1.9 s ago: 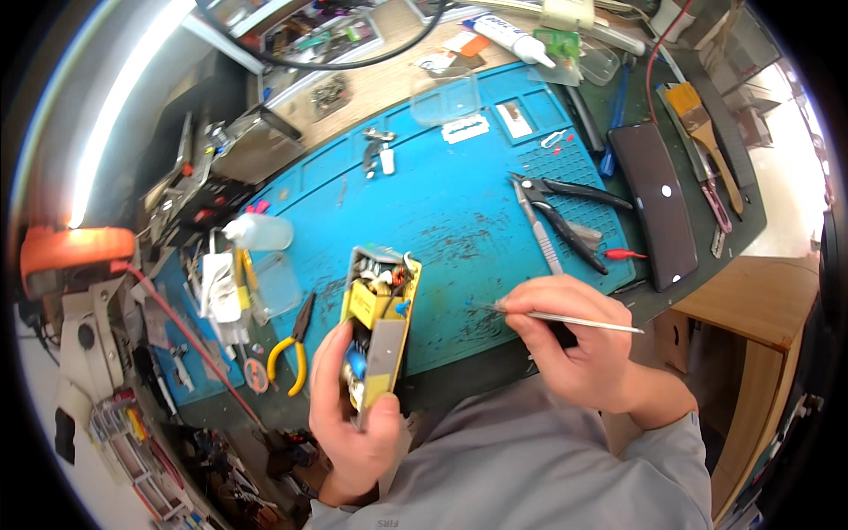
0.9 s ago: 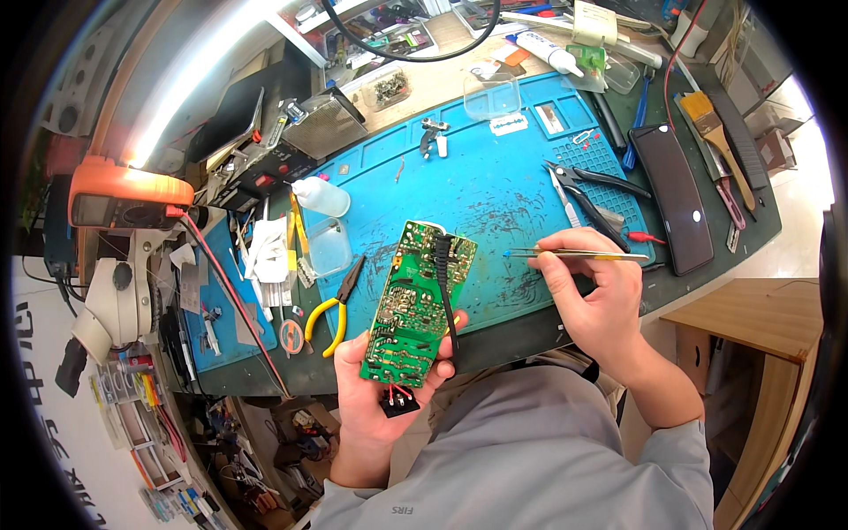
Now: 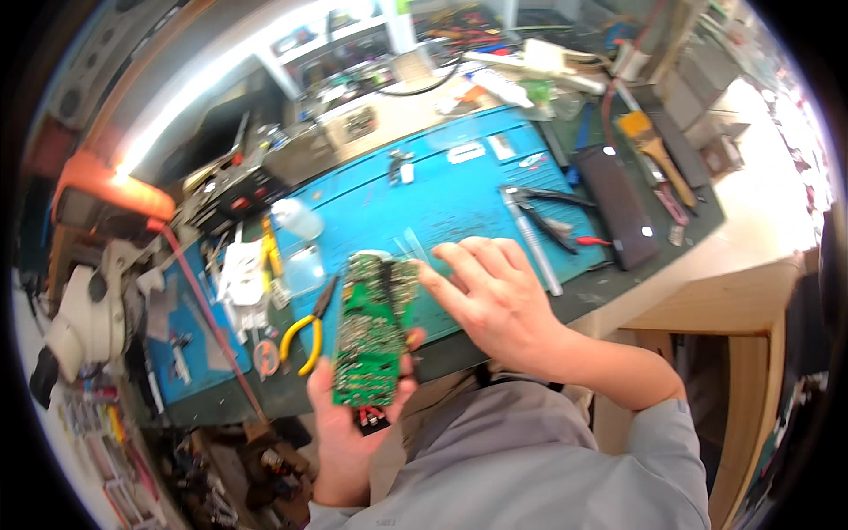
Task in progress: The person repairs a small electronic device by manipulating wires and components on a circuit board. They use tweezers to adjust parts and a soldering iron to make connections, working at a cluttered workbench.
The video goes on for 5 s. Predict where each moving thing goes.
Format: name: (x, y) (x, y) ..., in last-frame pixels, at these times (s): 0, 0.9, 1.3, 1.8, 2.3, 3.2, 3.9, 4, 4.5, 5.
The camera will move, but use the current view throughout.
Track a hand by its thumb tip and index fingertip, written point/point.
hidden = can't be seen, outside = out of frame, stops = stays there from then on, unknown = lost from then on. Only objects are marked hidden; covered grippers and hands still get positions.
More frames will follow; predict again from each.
green power supply circuit board: (374, 330) (344, 344) (356, 335) (363, 338) (373, 333) (385, 340) (383, 344) (382, 346) (383, 343) (365, 359)
thin tweezers with yellow band: (427, 264) (429, 283) stops
SIM ejector pin: (531, 160) hidden hidden hidden (402, 372) (388, 357) (393, 361) (394, 360) (393, 361) (426, 316)
left hand: (307, 353)/(375, 317) (285, 354)/(357, 327) (297, 346)/(370, 316) (308, 357)/(380, 317) (319, 350)/(382, 319) (342, 363)/(385, 321) (357, 377)/(383, 313) (361, 380)/(379, 314) (364, 374)/(379, 326) (344, 385)/(362, 329)
right hand: (459, 296)/(440, 275) (536, 160)/(536, 155) (538, 156)/(533, 148) (449, 340)/(442, 335) (425, 371)/(420, 371) (407, 355)/(404, 354) (412, 359)/(410, 358) (412, 358)/(412, 356) (412, 360)/(410, 359) (484, 261)/(484, 253)

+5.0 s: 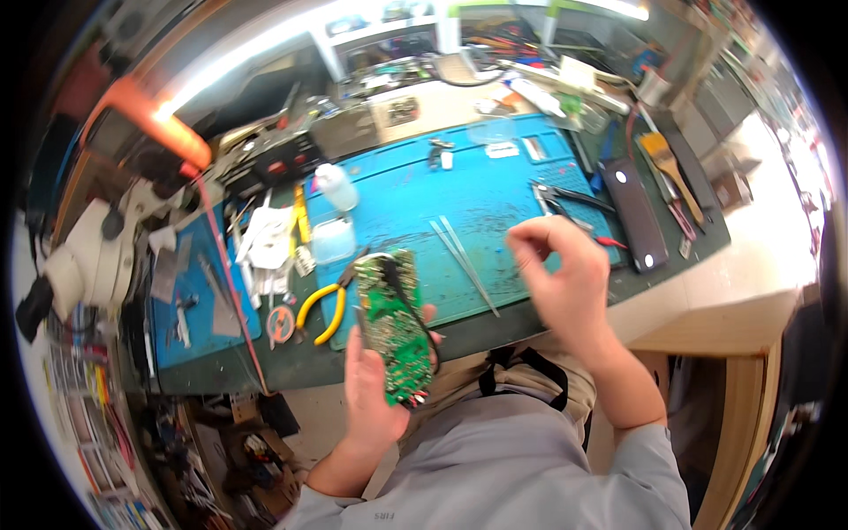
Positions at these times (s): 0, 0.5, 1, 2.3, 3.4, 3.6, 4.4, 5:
green power supply circuit board: (394, 327) (381, 372) (289, 400) (382, 345) (401, 352) (407, 354) (488, 369) (496, 388)
large silver tweezers: (215, 284) (215, 284) (198, 244) (490, 385) (499, 382) (505, 382) hidden hidden
SIM ejector pin: (466, 286) (496, 253) (520, 226) stops
left hand: (371, 349)/(391, 300) (337, 404)/(376, 335) (264, 427)/(295, 372) (344, 364)/(380, 322) (358, 361)/(384, 330) (365, 358)/(393, 333) (503, 418)/(442, 348) (508, 424)/(439, 369)
right hand: (522, 246)/(524, 238) (476, 210)/(458, 191) (227, 262)/(213, 251) (433, 391)/(427, 352) (453, 378)/(431, 367) (464, 380)/(439, 372) (542, 330)/(520, 316) (550, 324)/(528, 310)

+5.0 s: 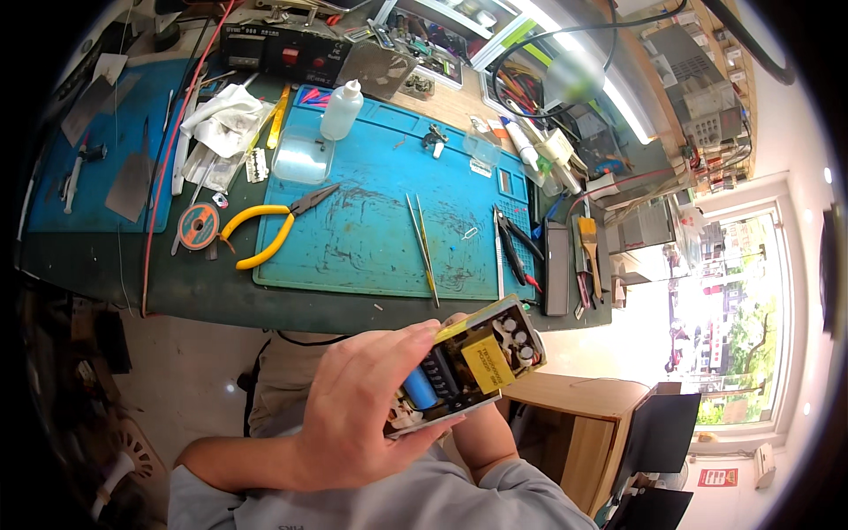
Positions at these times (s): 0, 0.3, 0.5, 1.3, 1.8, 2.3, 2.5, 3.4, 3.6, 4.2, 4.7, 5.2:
green power supply circuit board: (464, 367) (442, 352) (403, 334) (391, 314) (386, 314) (380, 312) (380, 312) (376, 308) (372, 307) (378, 312) stops
large silver tweezers: hidden (492, 372) (524, 358) (480, 389) (467, 378) (455, 380) (449, 381) (389, 360) (419, 372) (476, 372) (455, 376) (441, 387)
left hand: (448, 410)/(430, 334) (419, 389)/(400, 318) (379, 368)/(372, 300) (368, 346)/(365, 279) (367, 347)/(363, 272) (368, 345)/(355, 268) (369, 345)/(354, 268) (377, 343)/(353, 252) (366, 344)/(351, 258) (362, 346)/(348, 266) (363, 346)/(351, 269) (366, 350)/(354, 275)
right hand: (457, 331)/(437, 312) (492, 348)/(488, 332) (513, 366)/(515, 360) (431, 373)/(451, 341) (430, 357)/(437, 333) (430, 358)/(433, 333) (429, 356)/(435, 336) (432, 338)/(423, 322) (434, 338)/(429, 316) (438, 354)/(448, 320) (430, 354)/(442, 332) (426, 363)/(437, 343)

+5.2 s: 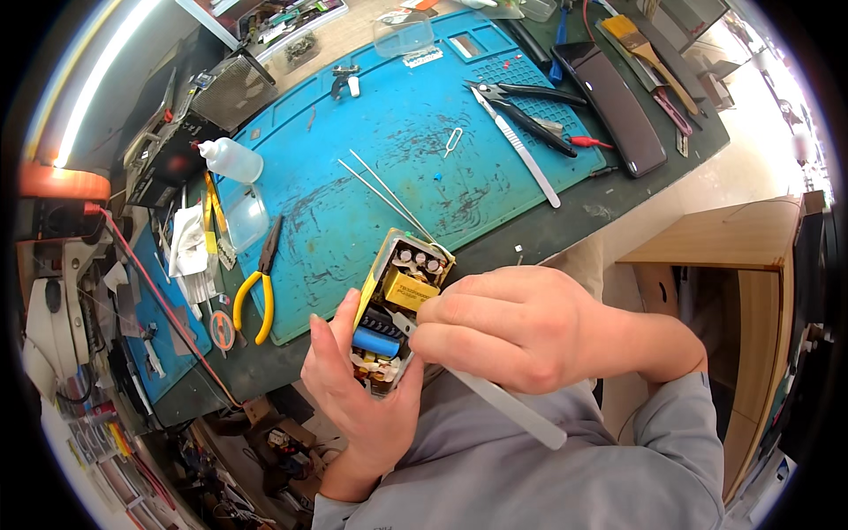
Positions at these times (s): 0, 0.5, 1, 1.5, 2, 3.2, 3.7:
green power supply circuit board: (396, 311) (395, 313) (397, 312) (398, 312) (397, 312) (326, 330) (337, 278)
large silver tweezers: (474, 382) (487, 432) (487, 374) (483, 376) (480, 378) (602, 158) (540, 103)
left hand: (417, 341)/(312, 310) (414, 343)/(312, 315) (408, 343)/(313, 317) (411, 341)/(315, 317) (409, 344)/(314, 319) (322, 373)/(292, 302) (334, 305)/(315, 251)
right hand: (453, 352)/(440, 334) (456, 375)/(440, 356) (455, 349)/(440, 332) (454, 352)/(438, 333) (457, 354)/(439, 335) (545, 170)/(537, 140) (482, 137)/(477, 131)

